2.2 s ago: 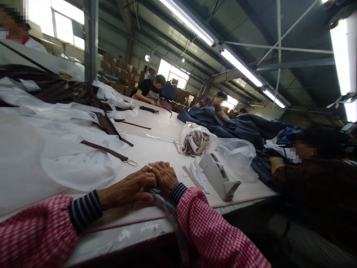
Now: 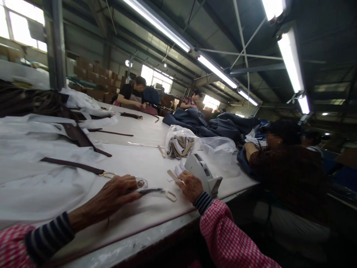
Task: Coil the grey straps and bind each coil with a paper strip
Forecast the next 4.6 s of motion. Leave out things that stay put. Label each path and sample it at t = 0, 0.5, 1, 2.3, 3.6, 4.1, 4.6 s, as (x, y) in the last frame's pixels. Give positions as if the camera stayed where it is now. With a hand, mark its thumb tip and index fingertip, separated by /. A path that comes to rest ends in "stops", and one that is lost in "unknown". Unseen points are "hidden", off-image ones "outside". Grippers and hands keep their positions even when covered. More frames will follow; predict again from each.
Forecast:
grey strap with metal clasp: (144, 188) (151, 166) (145, 168) (149, 170) (155, 187) (150, 185) (151, 187)
paper strip: (175, 179) (178, 173) (173, 174) (157, 171) (157, 184) (152, 185) (150, 184)
left hand: (142, 195)/(133, 198) (156, 155)/(155, 165) (150, 153)/(151, 160) (154, 157)/(153, 164) (154, 188)/(154, 187) (155, 196)/(153, 195) (154, 191)/(150, 191)
right hand: (176, 182)/(175, 182) (181, 183)/(180, 182) (183, 176)/(180, 181) (161, 180)/(161, 185) (156, 194)/(152, 185) (153, 193)/(154, 192) (155, 186)/(156, 188)

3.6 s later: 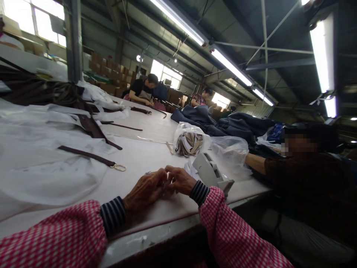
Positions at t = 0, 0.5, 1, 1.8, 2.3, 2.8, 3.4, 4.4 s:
grey strap with metal clasp: (165, 183) (160, 181) (160, 183) (160, 171) (158, 179) (158, 179) (162, 162) (166, 166)
paper strip: (167, 181) (163, 181) (162, 180) (163, 170) (160, 184) (160, 183) (166, 162) (171, 163)
left hand: (164, 184)/(164, 184) (165, 192)/(162, 191) (163, 187)/(160, 186) (163, 172)/(158, 175) (159, 187)/(158, 186) (159, 186)/(156, 185) (168, 165)/(162, 166) (170, 168)/(166, 170)
right hand: (165, 190)/(161, 181) (162, 189)/(163, 189) (165, 182)/(166, 185) (171, 183)/(165, 166) (232, 176)/(230, 182) (228, 173)/(231, 177) (231, 194)/(239, 201) (172, 164)/(175, 175)

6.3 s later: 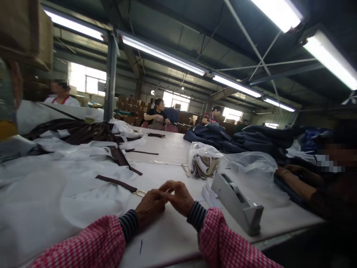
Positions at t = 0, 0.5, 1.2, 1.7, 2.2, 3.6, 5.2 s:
grey strap with metal clasp: hidden hidden hidden hidden hidden (164, 171) (231, 208)
left hand: (168, 195)/(165, 201) (166, 204)/(167, 205) (126, 170)/(125, 169) (77, 162)/(79, 156) (84, 174)/(89, 175) (153, 201)/(155, 203) outside
right hand: (160, 193)/(158, 193) (175, 184)/(175, 187) (165, 196)/(164, 195) (166, 197)/(165, 196) (166, 197)/(164, 195) (174, 183)/(175, 177) (286, 213)/(286, 202)

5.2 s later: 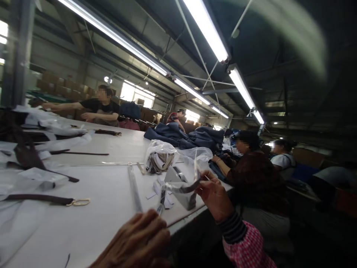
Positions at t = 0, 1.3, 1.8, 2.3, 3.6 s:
grey strap with metal clasp: (166, 190) (141, 223) (191, 222) (195, 239) (194, 236)
left hand: (170, 240)/(171, 229) (199, 208)/(198, 225) (173, 185)/(177, 185) (187, 184)/(191, 194) (192, 188)/(193, 198)
right hand: (199, 184)/(202, 178) (161, 164)/(164, 167) (214, 267)/(207, 256) outside (195, 216)/(192, 235)

